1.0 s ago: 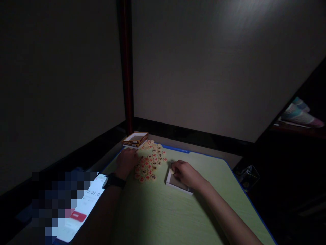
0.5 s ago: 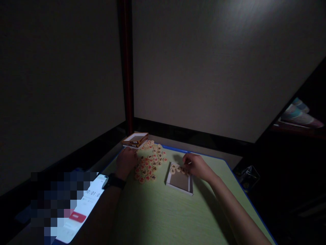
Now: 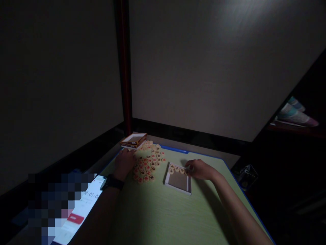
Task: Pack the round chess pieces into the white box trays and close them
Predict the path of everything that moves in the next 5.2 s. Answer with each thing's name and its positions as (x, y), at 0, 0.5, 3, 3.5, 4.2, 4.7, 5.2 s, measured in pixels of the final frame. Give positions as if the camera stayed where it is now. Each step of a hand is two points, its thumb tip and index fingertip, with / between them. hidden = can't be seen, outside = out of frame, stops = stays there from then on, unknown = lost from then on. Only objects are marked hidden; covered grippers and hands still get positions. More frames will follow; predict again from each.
round wooden chess piece: hidden hidden (153, 167) (176, 171) (176, 173) stops
left hand: (133, 155)/(133, 154) (134, 156)/(134, 155) (135, 154)/(137, 156) (157, 164)/(156, 164) (158, 168)/(156, 167) (152, 166)/(154, 163) (153, 165)/(153, 165)
right hand: (189, 173)/(185, 170) (188, 174)/(184, 170) (156, 172)/(154, 174) (180, 174)/(176, 173) (179, 176)/(176, 176) (185, 171)/(182, 171) (193, 168)/(187, 167)

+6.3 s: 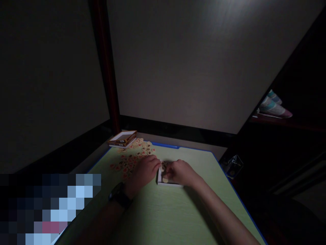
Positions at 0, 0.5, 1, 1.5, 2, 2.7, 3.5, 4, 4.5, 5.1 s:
round wooden chess piece: (165, 173) (176, 168) (173, 172) (172, 170) (171, 170) hidden hidden hidden hidden hidden
left hand: (159, 164)/(160, 168) (169, 175)/(175, 171) (167, 175)/(172, 173) (165, 174)/(165, 177) (164, 175)/(164, 178) (178, 190)/(177, 186) (181, 201)/(176, 197) (181, 205)/(178, 201) (181, 202)/(177, 200) (181, 201)/(178, 200)
right hand: (169, 177)/(168, 177) (178, 170)/(176, 171) (177, 177)/(172, 177) (175, 170)/(173, 171) (176, 173)/(174, 174) (152, 155)/(151, 157) (152, 145)/(149, 146) (151, 145)/(150, 146) (150, 146)/(147, 144) (149, 148)/(148, 150)

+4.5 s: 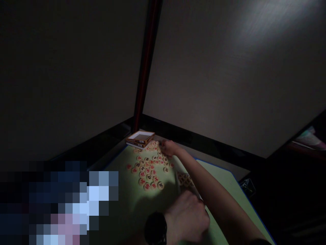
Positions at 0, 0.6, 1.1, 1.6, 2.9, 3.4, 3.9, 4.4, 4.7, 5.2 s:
round wooden chess piece: hidden (162, 150) (146, 156) (162, 148) (196, 182) (193, 183) hidden hidden hidden hidden
round wooden chess piece: hidden hidden hidden hidden (183, 165) (184, 171) (189, 181) (182, 190) (182, 192) hidden
left hand: (202, 228)/(197, 223) (203, 226)/(198, 223) (202, 226)/(197, 222) (203, 222)/(198, 220) (189, 165)/(182, 164) (189, 170)/(182, 169) (193, 183)/(184, 180) (175, 179)/(172, 184) (175, 185)/(173, 189) (188, 203)/(182, 200)
right hand: (165, 151)/(161, 148) (165, 154)/(163, 154) (149, 160)/(144, 159) (161, 155)/(157, 152) (197, 186)/(193, 181) (197, 186)/(193, 185) (189, 187)/(190, 187) (187, 194)/(185, 194) (188, 194)/(185, 194) (194, 186)/(188, 186)

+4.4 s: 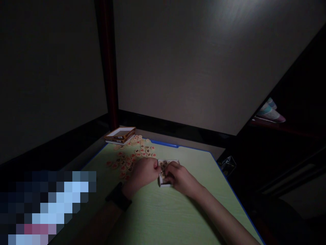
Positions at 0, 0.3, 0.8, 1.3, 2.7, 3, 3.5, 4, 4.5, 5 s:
round wooden chess piece: hidden hidden hidden hidden (144, 144) (144, 145) (158, 152) (169, 175) (171, 175) hidden
left hand: (156, 167)/(154, 172) (156, 172)/(156, 177) (168, 184)/(163, 184) (181, 209)/(175, 201) (175, 196)/(176, 192) (175, 196)/(175, 193) (175, 194)/(174, 191) (179, 203)/(177, 194) (183, 203)/(179, 196) (167, 175)/(165, 172)
right hand: (169, 179)/(166, 178) (170, 178)/(166, 178) (174, 169)/(169, 170) (159, 145)/(154, 147) (146, 147)/(146, 148) (146, 150)/(145, 149) (161, 155)/(155, 154) (175, 179)/(170, 178) (178, 177)/(174, 174) (150, 146)/(143, 143)

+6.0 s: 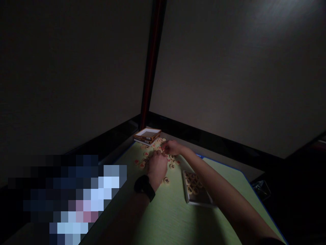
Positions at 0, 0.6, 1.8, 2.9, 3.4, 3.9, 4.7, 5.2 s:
round wooden chess piece: hidden hidden hidden (166, 153) (176, 159) (170, 164) (167, 167) (203, 178)
left hand: (161, 159)/(161, 159) (162, 158)/(162, 159) (160, 158)/(162, 158) (159, 157)/(163, 160) (158, 157)/(163, 152) (154, 147)/(155, 146) (161, 185)/(161, 185) (170, 187)/(166, 191)
right hand: (166, 153)/(163, 154) (165, 156)/(162, 152) (170, 153)/(167, 151) (170, 156)/(164, 157) (181, 161)/(176, 164) (175, 169)/(170, 169) (169, 171)/(167, 169) (201, 178)/(198, 177)

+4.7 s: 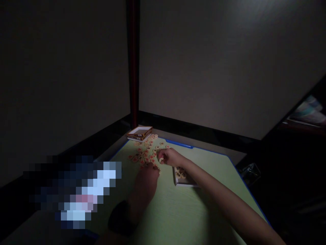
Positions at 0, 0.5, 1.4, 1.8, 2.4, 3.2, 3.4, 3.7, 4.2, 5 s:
round wooden chess piece: (161, 159) (191, 164) (192, 176) (193, 174) hidden hidden hidden hidden hidden hidden
left hand: (156, 174)/(156, 175) (163, 175)/(160, 179) (181, 188)/(179, 192) (179, 190)/(179, 192) (173, 182)/(171, 181) (144, 161)/(147, 159) (145, 159)/(147, 158) (140, 159)/(142, 157) (139, 161)/(142, 157) (141, 158)/(145, 159)
right hand: (163, 162)/(161, 161) (189, 164)/(187, 164) (196, 178)/(191, 178) (197, 178)/(191, 179) (174, 154)/(169, 157) (169, 151)/(165, 153) (162, 152)/(158, 153) (159, 150)/(154, 150) (153, 151)/(148, 152) (149, 146)/(146, 147)

